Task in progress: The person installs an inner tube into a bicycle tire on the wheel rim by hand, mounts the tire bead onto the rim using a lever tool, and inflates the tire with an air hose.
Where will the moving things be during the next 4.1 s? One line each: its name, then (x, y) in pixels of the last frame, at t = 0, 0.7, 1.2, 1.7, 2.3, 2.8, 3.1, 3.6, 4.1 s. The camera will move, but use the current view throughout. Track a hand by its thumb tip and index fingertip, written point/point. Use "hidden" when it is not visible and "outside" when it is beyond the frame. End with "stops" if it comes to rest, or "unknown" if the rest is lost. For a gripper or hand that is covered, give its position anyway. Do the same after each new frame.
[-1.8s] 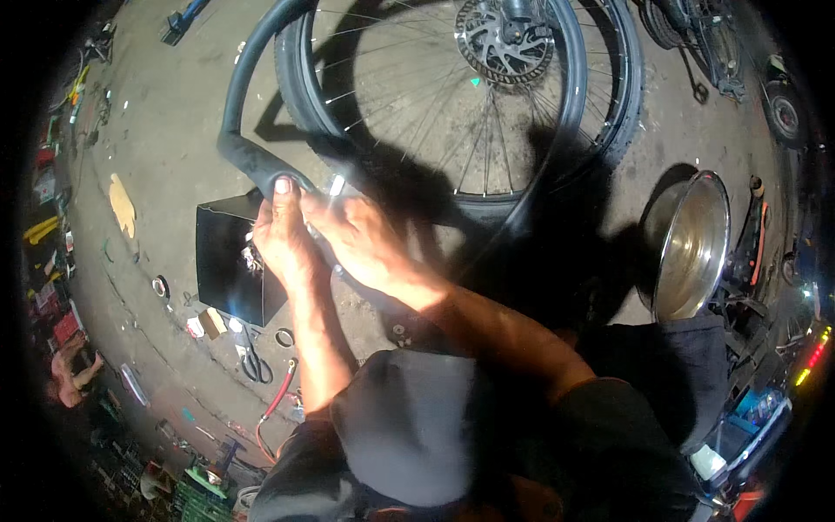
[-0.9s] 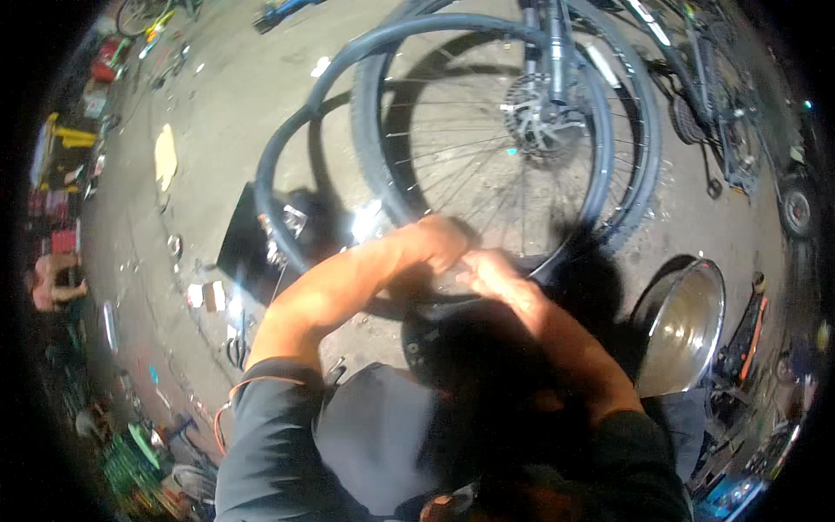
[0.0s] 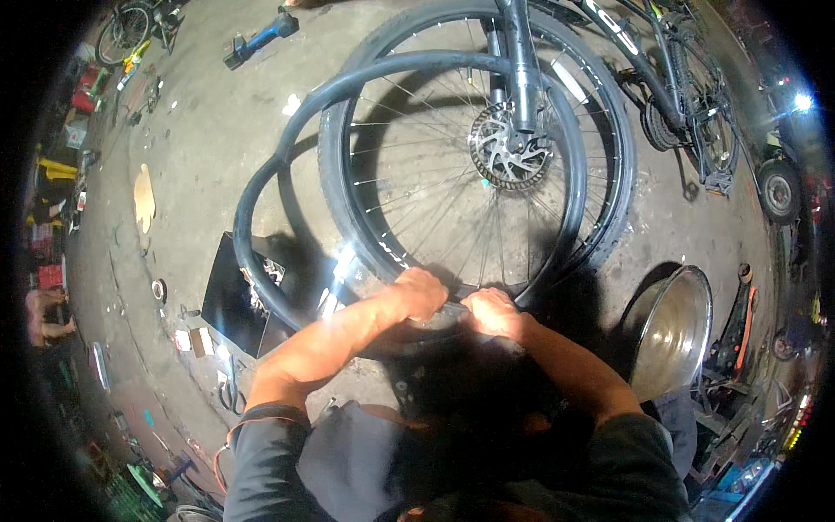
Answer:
left hand: (425, 307)/(425, 303) (374, 267)/(367, 263) (391, 297)/(389, 293) (383, 291)/(380, 287) (368, 280)/(369, 279) (408, 314)/(406, 306) (365, 278)/(362, 279) (397, 313)/(390, 298) (370, 278)/(367, 275)
right hand: (463, 320)/(466, 307) (479, 322)/(482, 315) (400, 303)/(412, 304) (489, 322)/(484, 314) (456, 322)/(450, 308) (442, 312)/(443, 313) (434, 319)/(436, 309) (446, 316)/(449, 314) (520, 319)/(519, 312)

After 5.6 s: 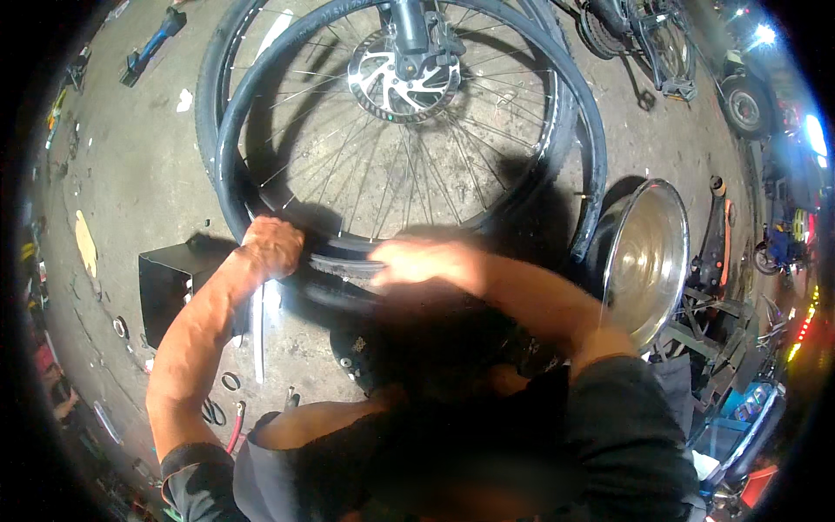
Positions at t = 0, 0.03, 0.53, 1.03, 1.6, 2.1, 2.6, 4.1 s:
left hand: (286, 258)/(283, 257) (284, 259)/(282, 257) (332, 283)/(325, 270) (286, 258)/(284, 253) (287, 264)/(283, 262) (320, 280)/(309, 269) (302, 268)/(304, 266) (366, 263)/(366, 237)
right hand: (384, 284)/(385, 272) (404, 282)/(402, 270) (372, 279)/(375, 275) (457, 274)/(457, 262) (359, 288)/(361, 272) (450, 277)/(445, 268) (430, 278)/(426, 263) (453, 281)/(452, 263)

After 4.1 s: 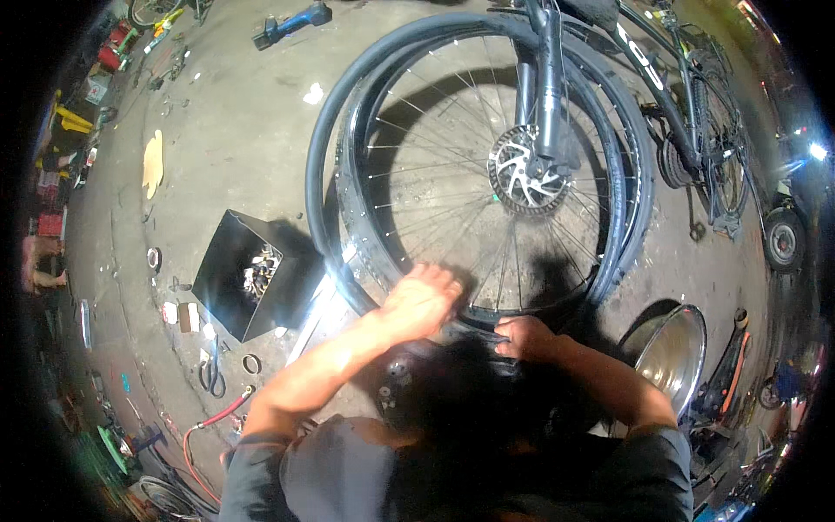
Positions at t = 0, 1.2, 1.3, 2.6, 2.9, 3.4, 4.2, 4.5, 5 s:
black rubber inner tube: (317, 163) (482, 209) (461, 212) (436, 203) (436, 213) (436, 215) (447, 226) (451, 228) (450, 148)
left hand: (446, 311)/(453, 289) (412, 325)/(422, 319) (420, 332)/(431, 326) (403, 313)/(403, 313) (398, 306)/(396, 307) (408, 311)/(410, 310) (414, 317)/(413, 320) (405, 309)/(406, 302) (379, 184)/(355, 177)
right hand: (503, 350)/(505, 335) (438, 321)/(437, 318) (434, 319)/(432, 317) (437, 332)/(442, 331) (542, 344)/(542, 336) (446, 341)/(451, 334) (458, 334)/(463, 332) (496, 273)/(513, 259) (475, 264)/(499, 253)

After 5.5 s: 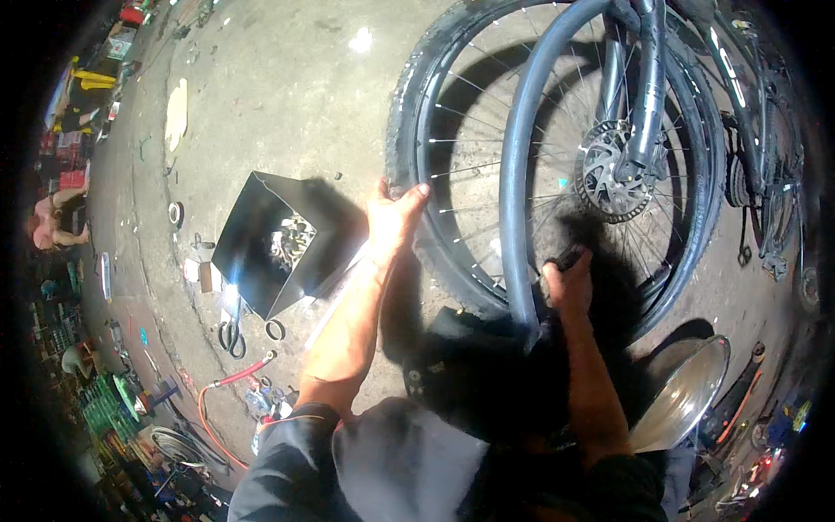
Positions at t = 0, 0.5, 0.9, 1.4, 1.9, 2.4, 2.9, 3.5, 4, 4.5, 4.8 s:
black rubber inner tube: (514, 176) (514, 176) (514, 176) (514, 176) (514, 176) (506, 153) (496, 176) (446, 174) (483, 203) (438, 177) (478, 194)
bicycle front wheel with tire: (568, 167) (568, 166) (561, 162) (587, 165) (569, 170) (574, 164) (573, 167) (566, 169) (578, 172) (568, 171) (575, 172)
left hand: (427, 185)/(407, 174) (430, 188)/(417, 173) (416, 136)/(405, 130) (424, 82)/(393, 72) (466, 318)/(479, 309) (479, 325)/(483, 319) (452, 292)/(442, 279) (408, 227)/(409, 224) (452, 295)/(448, 289) (416, 278)/(428, 264) (447, 302)/(452, 292)
right hand: (555, 261)/(587, 249) (457, 84)/(472, 75) (456, 104)/(457, 97) (441, 148)/(440, 123) (545, 356)/(549, 328) (520, 346)/(517, 337) (526, 340)/(520, 333) (491, 333)/(491, 314) (471, 325)/(478, 314) (561, 349)/(558, 339) (459, 322)/(464, 312)

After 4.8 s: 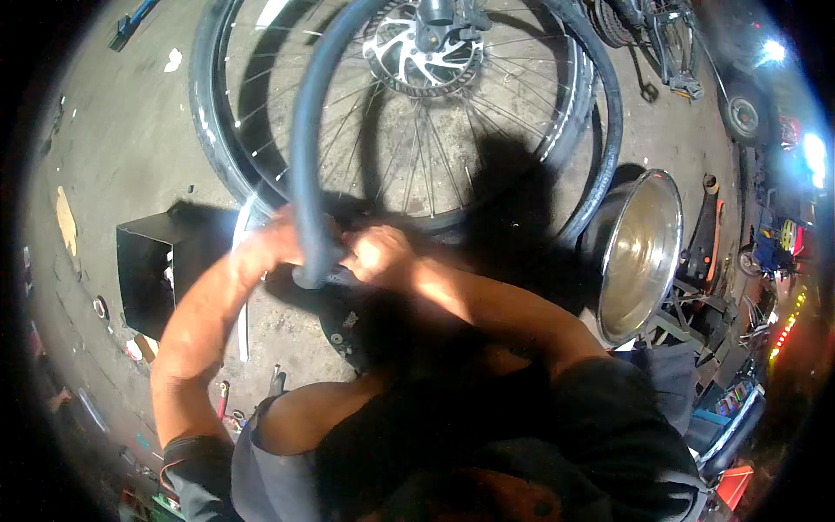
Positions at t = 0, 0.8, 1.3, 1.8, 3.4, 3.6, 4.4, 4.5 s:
black rubber inner tube: (305, 137) (282, 136) (307, 150) (272, 146) (219, 169) stops
bicycle front wheel with tire: (402, 70) (398, 68) (392, 76) (390, 79) (407, 110) stops
left hand: (332, 254)/(335, 243) (314, 247)/(313, 231) (318, 270)/(326, 247) (298, 241)/(301, 236) (231, 211)/(202, 189) (336, 266)/(343, 228) (311, 259)/(321, 236) (314, 253)/(323, 237)
right hand: (354, 268)/(357, 256) (342, 266)/(343, 254) (480, 247)/(476, 238) (397, 260)/(390, 249) (443, 257)/(445, 248) (378, 258)/(385, 259) (429, 262)/(431, 253) (377, 262)/(382, 254)

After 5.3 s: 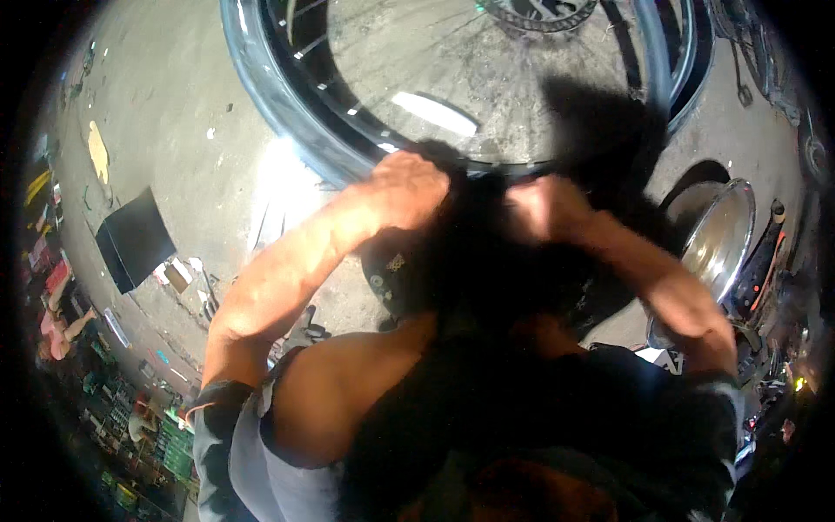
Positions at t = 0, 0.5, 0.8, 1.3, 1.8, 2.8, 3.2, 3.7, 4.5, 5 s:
black rubber inner tube: (254, 85) (254, 85) (254, 85) (254, 85) (642, 24) (290, 83) (286, 94) (237, 72) (279, 82) (308, 79)
bicycle front wheel with tire: (496, 31) (493, 37) (496, 31) (485, 1) outside (496, 29) (496, 38) (491, 40) (496, 41) (501, 38)
left hand: (415, 198)/(414, 190) (352, 177)/(352, 168) (360, 191)/(364, 169) (219, 38)/(219, 45) (254, 54)/(262, 56) (368, 140)/(338, 130) (358, 153)/(345, 145) (302, 91)/(282, 89) (308, 116)/(288, 102) (342, 115)/(295, 107)
right hand: (523, 209)/(522, 206) (521, 206)/(524, 192) (533, 205)/(540, 200) (445, 213)/(443, 195) (438, 198)/(453, 188) (424, 199)/(426, 190) (468, 210)/(463, 203) (491, 208)/(504, 206) (558, 207)/(549, 189) (390, 188)/(393, 173)

